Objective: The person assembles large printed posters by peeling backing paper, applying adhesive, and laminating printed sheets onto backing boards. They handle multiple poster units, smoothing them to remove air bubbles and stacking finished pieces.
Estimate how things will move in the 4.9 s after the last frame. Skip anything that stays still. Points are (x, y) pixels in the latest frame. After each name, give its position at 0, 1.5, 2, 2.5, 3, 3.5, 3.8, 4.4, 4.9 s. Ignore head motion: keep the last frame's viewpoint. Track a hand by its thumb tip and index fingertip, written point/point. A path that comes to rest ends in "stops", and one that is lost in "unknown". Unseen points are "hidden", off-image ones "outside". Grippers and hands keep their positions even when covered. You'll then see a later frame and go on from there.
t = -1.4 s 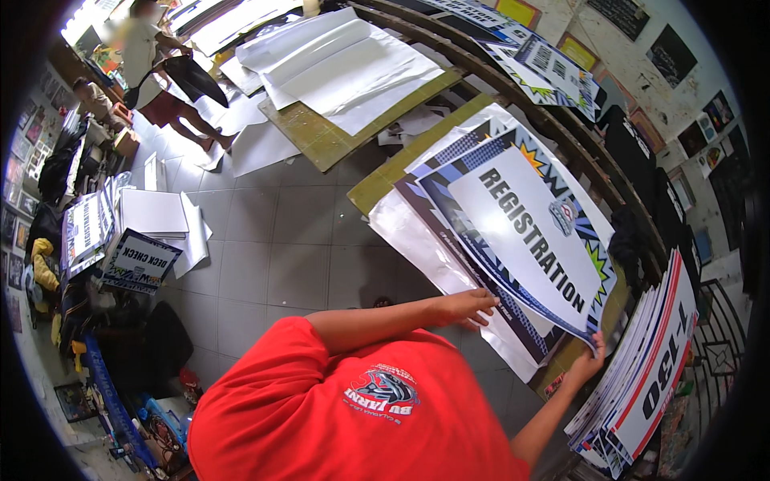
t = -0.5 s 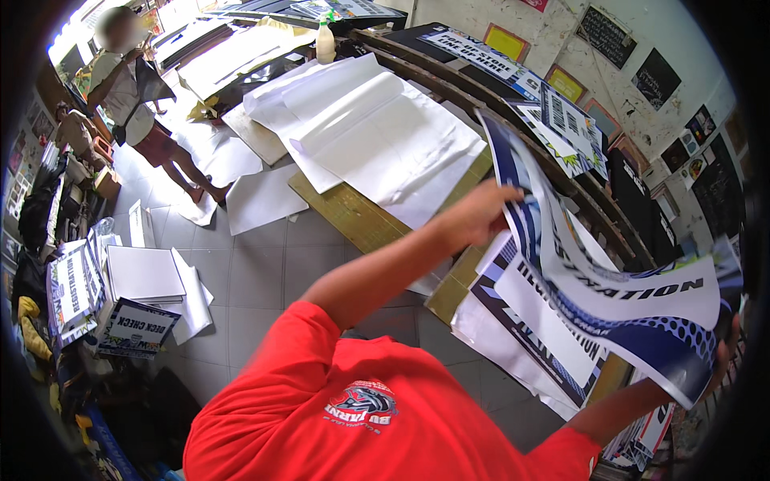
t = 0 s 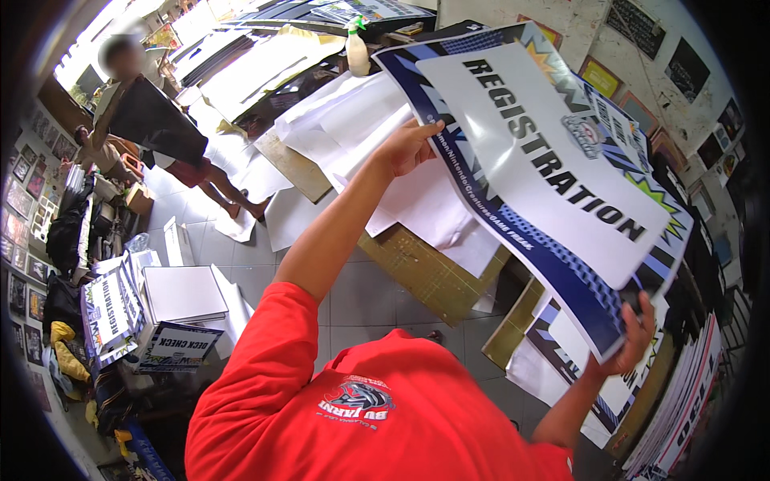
REGISTRATION printed adhesive poster sheet: (547, 168) (466, 74) (417, 91) (416, 133) (418, 130) (409, 129) (401, 125) stops
large curled white paper sheet: (403, 192) (387, 158) (355, 151) (340, 133) stops
left hand: (440, 119)/(451, 117) (322, 146)/(326, 135) (314, 150)/(326, 133) (332, 151)/(333, 146) (338, 154)/(338, 160) (330, 156)/(344, 159) (333, 151)/(345, 151) (348, 151)/(351, 148) (350, 151)/(352, 147)
right hand: (607, 318)/(625, 305) (527, 18)/(540, 20) (396, 148)/(397, 146) (373, 185)/(372, 175) (348, 170)/(349, 161) (338, 162)/(341, 157) (339, 154)/(339, 151) (349, 154)/(348, 152) (351, 153)/(349, 150)

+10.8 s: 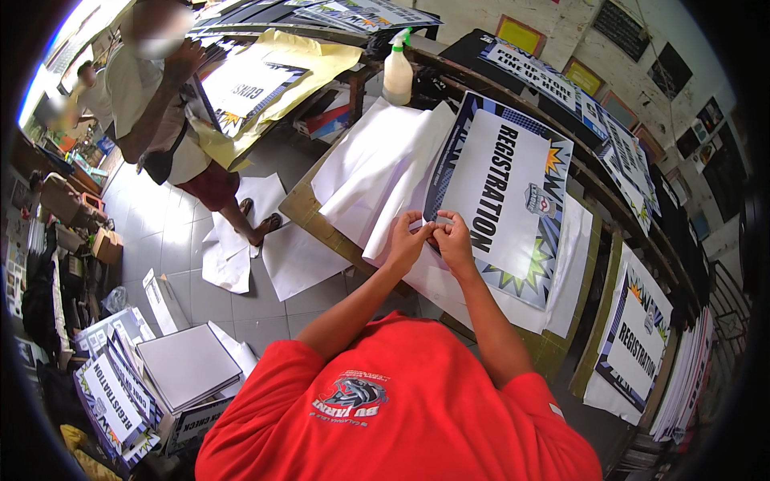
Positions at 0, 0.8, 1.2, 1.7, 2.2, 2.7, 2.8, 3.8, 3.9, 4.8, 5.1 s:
REGISTRATION printed adhesive poster sheet: (503, 192) (506, 198) (506, 198) (500, 196) (491, 200) (488, 204) (487, 204) (490, 204) (491, 203) (502, 201) (501, 202)
left hand: (433, 223)/(424, 215) (416, 224)/(415, 225) (414, 230)/(412, 235) (413, 236)/(412, 224) (416, 250)/(414, 233) (420, 260)/(415, 238) (420, 262)/(415, 238) (416, 268)/(405, 239) (415, 268)/(404, 237) (422, 227)/(409, 218) (427, 228)/(415, 218)
right hand: (436, 230)/(438, 214) (430, 223)/(434, 210) (427, 229)/(430, 216) (432, 219)/(430, 209) (427, 220)/(427, 211) (426, 249)/(429, 241) (425, 249)/(428, 240) (428, 256)/(432, 250) (428, 266)/(433, 255) (457, 271)/(473, 254) (432, 251)/(443, 242)

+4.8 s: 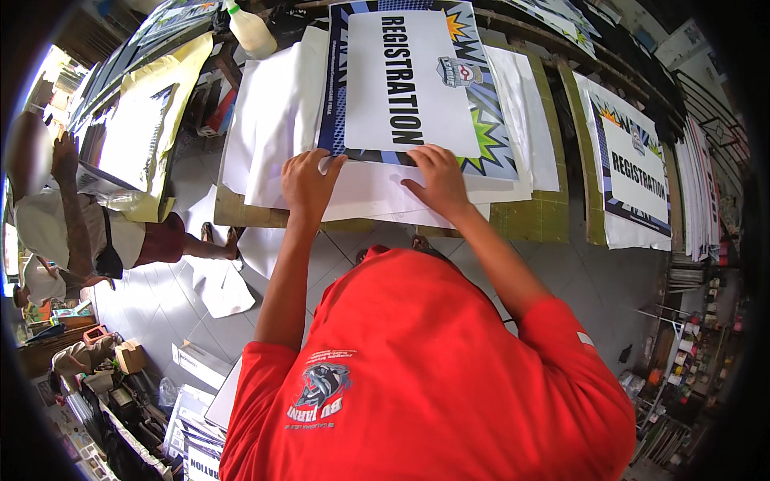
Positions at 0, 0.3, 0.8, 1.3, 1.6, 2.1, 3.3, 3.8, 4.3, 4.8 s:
REGISTRATION printed adhesive poster sheet: (411, 84) (410, 86) (387, 69) outside outside (441, 128) (418, 154) (420, 151) (411, 145) (398, 137)
left hand: (342, 157)/(326, 156) (348, 155)/(331, 152) (317, 99)/(298, 95) unknown
right hand: (406, 178)/(413, 153) (367, 173)/(374, 159) (467, 154)/(470, 131) (574, 157)/(587, 145) (493, 199)/(489, 165) (483, 215)/(488, 202) (482, 103)/(486, 97) (479, 101)/(478, 100) (460, 99)/(462, 94) (443, 99)/(445, 95)

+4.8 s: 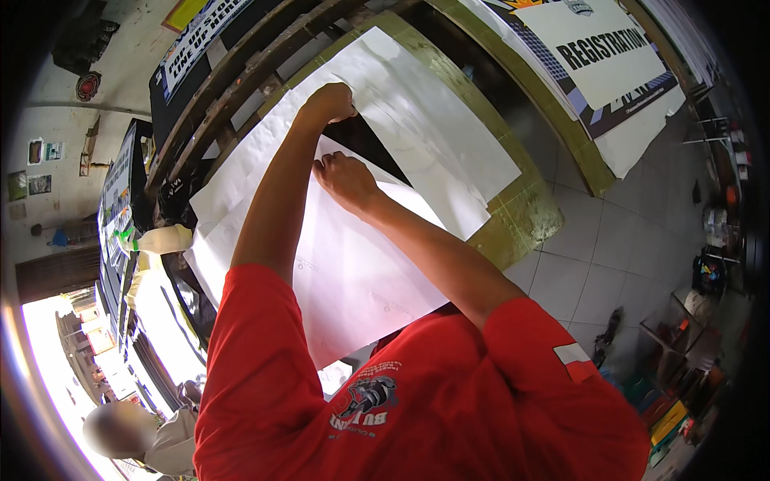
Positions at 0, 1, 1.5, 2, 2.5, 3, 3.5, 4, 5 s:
left hand: (352, 113)/(343, 112) (372, 142)/(349, 111) (376, 143)/(349, 111) (390, 166)/(356, 111) stops
right hand: (330, 176)/(329, 170) (393, 189)/(390, 185) (383, 200)/(376, 189) (423, 198)/(424, 198) (411, 217)/(410, 212) (441, 224)/(447, 221) (446, 224)/(447, 222) (440, 235)/(447, 227) (445, 237)/(454, 235)

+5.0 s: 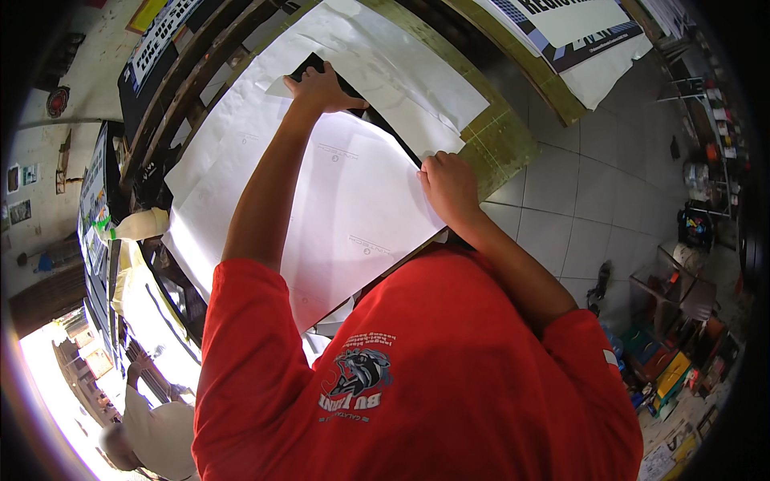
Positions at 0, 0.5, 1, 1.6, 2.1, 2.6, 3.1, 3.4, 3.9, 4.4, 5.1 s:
REGISTRATION printed adhesive poster sheet: (310, 195) (309, 195) (309, 199) (311, 199) (310, 201) (308, 199) (306, 198) (308, 196) (305, 201) (292, 206) (292, 216)
left hand: (360, 109)/(324, 63) (361, 110)/(324, 62) (359, 108)/(323, 61) (360, 107)/(323, 62) (360, 109)/(323, 62) (361, 107)/(324, 59) (363, 105)/(321, 57) (364, 105)/(320, 56) (364, 104)/(348, 93) (399, 153)/(381, 141) (405, 166)/(401, 173)
right hand: (421, 175)/(430, 172) (431, 187)/(438, 184) (442, 203)/(449, 198) (456, 215)/(463, 215) (457, 226)/(456, 220) (453, 225)/(455, 222) (435, 209)/(428, 188) (423, 174)/(416, 154) (419, 159)/(407, 153) (420, 158)/(406, 142) (418, 162)/(404, 146)

